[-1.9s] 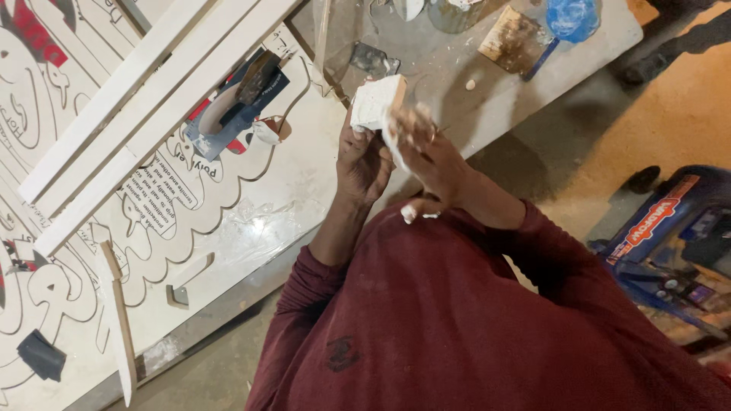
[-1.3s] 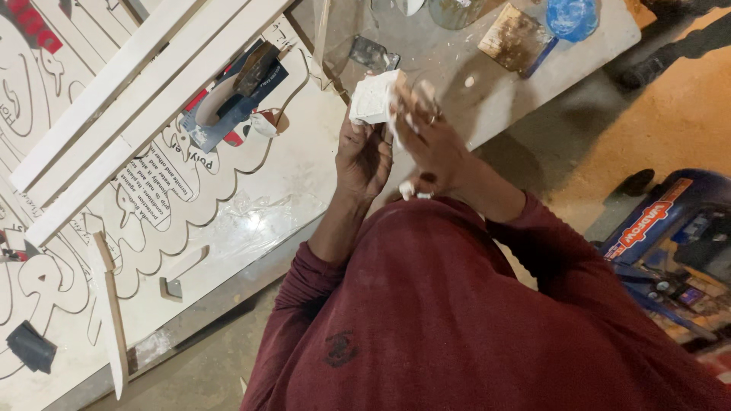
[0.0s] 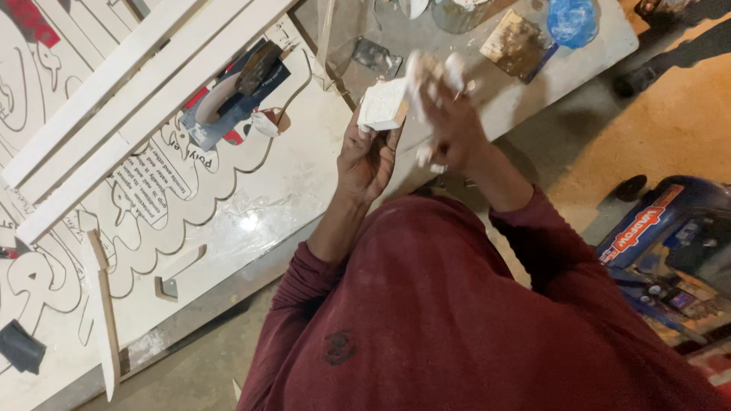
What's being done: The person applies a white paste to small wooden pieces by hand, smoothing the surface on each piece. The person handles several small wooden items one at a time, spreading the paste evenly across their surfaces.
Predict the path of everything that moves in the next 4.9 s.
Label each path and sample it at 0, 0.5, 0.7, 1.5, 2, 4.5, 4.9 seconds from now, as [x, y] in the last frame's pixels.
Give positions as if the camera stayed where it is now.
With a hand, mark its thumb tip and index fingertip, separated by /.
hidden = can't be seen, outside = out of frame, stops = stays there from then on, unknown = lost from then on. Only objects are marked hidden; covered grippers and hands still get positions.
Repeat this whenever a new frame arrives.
small square wooden block: [384, 104] [383, 94] [391, 85] [389, 98] [381, 94] [362, 95] [388, 52]
left hand: [362, 130]/[375, 89] [369, 125]/[367, 82] [347, 118]/[370, 85] [372, 124]/[356, 83] [360, 111]/[341, 74] [339, 110]/[344, 81] [361, 67]/[375, 44]
right hand: [420, 154]/[419, 80] [418, 186]/[410, 118] [423, 162]/[425, 91] [421, 165]/[424, 104] [400, 173]/[414, 104] unknown

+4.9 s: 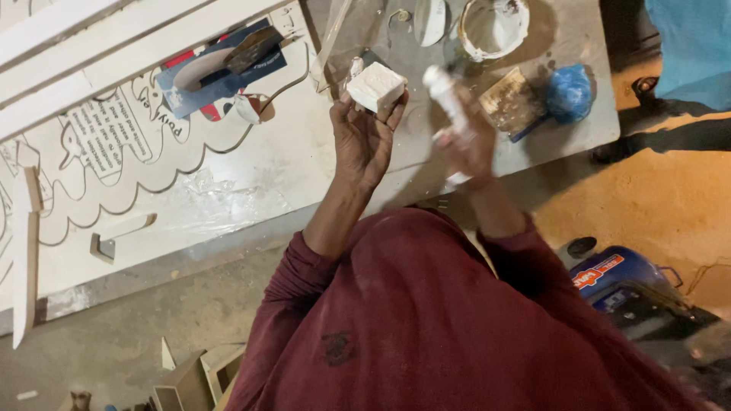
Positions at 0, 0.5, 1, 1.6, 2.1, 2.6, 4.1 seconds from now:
small square wooden block: [376, 87] [385, 80] [377, 82] [382, 100] [401, 134] [415, 151] [411, 122]
left hand: [343, 96]/[366, 71] [353, 89]/[380, 64] [346, 93]/[374, 62] [351, 109]/[364, 65] [374, 134]/[392, 88] [389, 146]/[406, 102] [384, 126]/[393, 95]
right hand: [453, 115]/[459, 78] [398, 161]/[404, 115] [385, 174]/[388, 124] [415, 190]/[419, 146] [448, 206]/[420, 143] [432, 240]/[414, 174] [442, 213]/[458, 164]

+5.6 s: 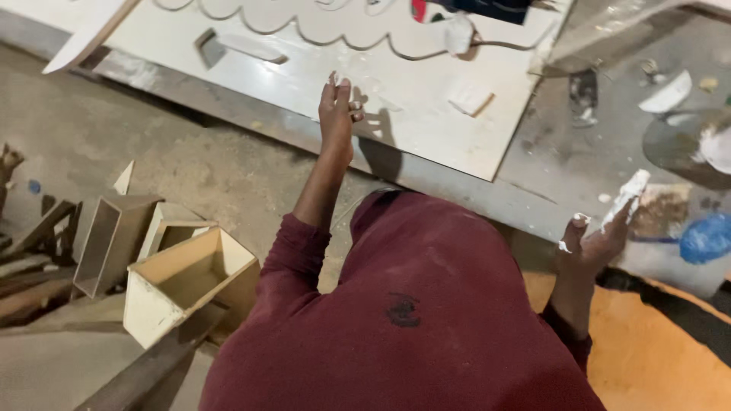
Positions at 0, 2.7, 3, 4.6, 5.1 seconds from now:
left hand: [345, 81]/[338, 73] outside outside outside [226, 49]/[207, 4]
right hand: [578, 218]/[633, 194] [420, 117]/[461, 103] [421, 136]/[460, 122] [424, 73]/[441, 50] [386, 61]/[417, 26]

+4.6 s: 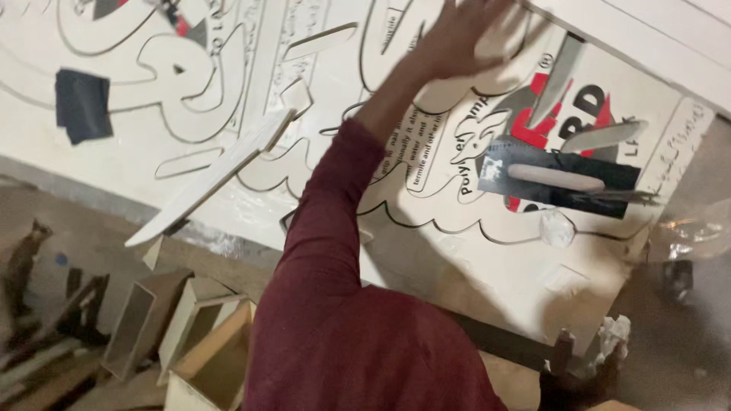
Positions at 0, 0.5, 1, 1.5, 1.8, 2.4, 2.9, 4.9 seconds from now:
long white wooden strip: [699, 23] [582, 28] [582, 28] hidden hidden hidden hidden hidden
long white wooden strip: [668, 34] [566, 56] [566, 56] hidden hidden hidden hidden hidden
long white wooden strip: [645, 50] [547, 80] [547, 80] hidden hidden hidden hidden hidden
left hand: [493, 68]/outside [345, 283]/[329, 248] [266, 279]/[255, 250] [134, 188]/[138, 157] [108, 217]/[104, 188] [146, 253]/[129, 220] [156, 247]/[131, 216] unknown
right hand: [562, 330]/[591, 328] [535, 340]/[580, 329] [423, 309]/[451, 296] [260, 226]/[285, 211] [252, 216]/[269, 204] [230, 251]/[256, 242] [271, 264]/[284, 258] [256, 237]/[275, 222]

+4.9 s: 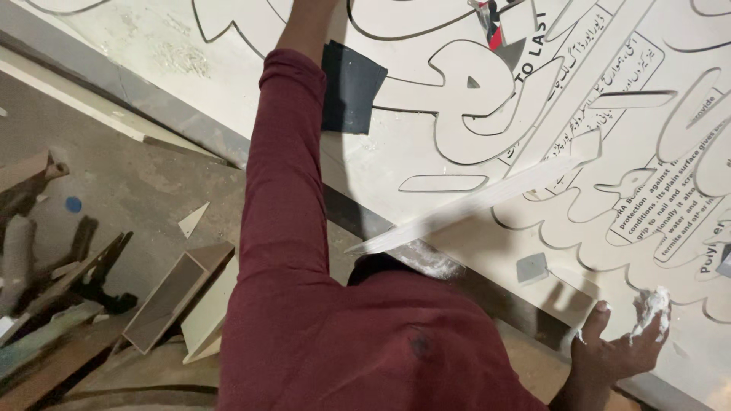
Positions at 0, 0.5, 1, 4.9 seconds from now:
right hand: [610, 306]/[652, 300] [600, 300]/[645, 297] [587, 308]/[630, 302] outside

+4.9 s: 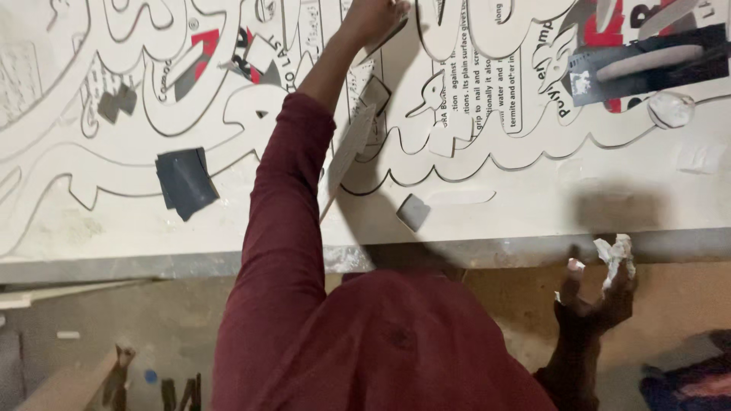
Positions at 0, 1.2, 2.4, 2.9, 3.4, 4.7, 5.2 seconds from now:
thin slanted wooden piece: hidden [626, 217] [699, 197] [708, 194] outside outside outside
left hand: [416, 0]/[406, 3] [594, 199]/[593, 197] [668, 211]/[657, 201] [676, 212]/[666, 200] [710, 216]/[694, 200] outside outside
right hand: [581, 264]/[612, 252] outside unknown

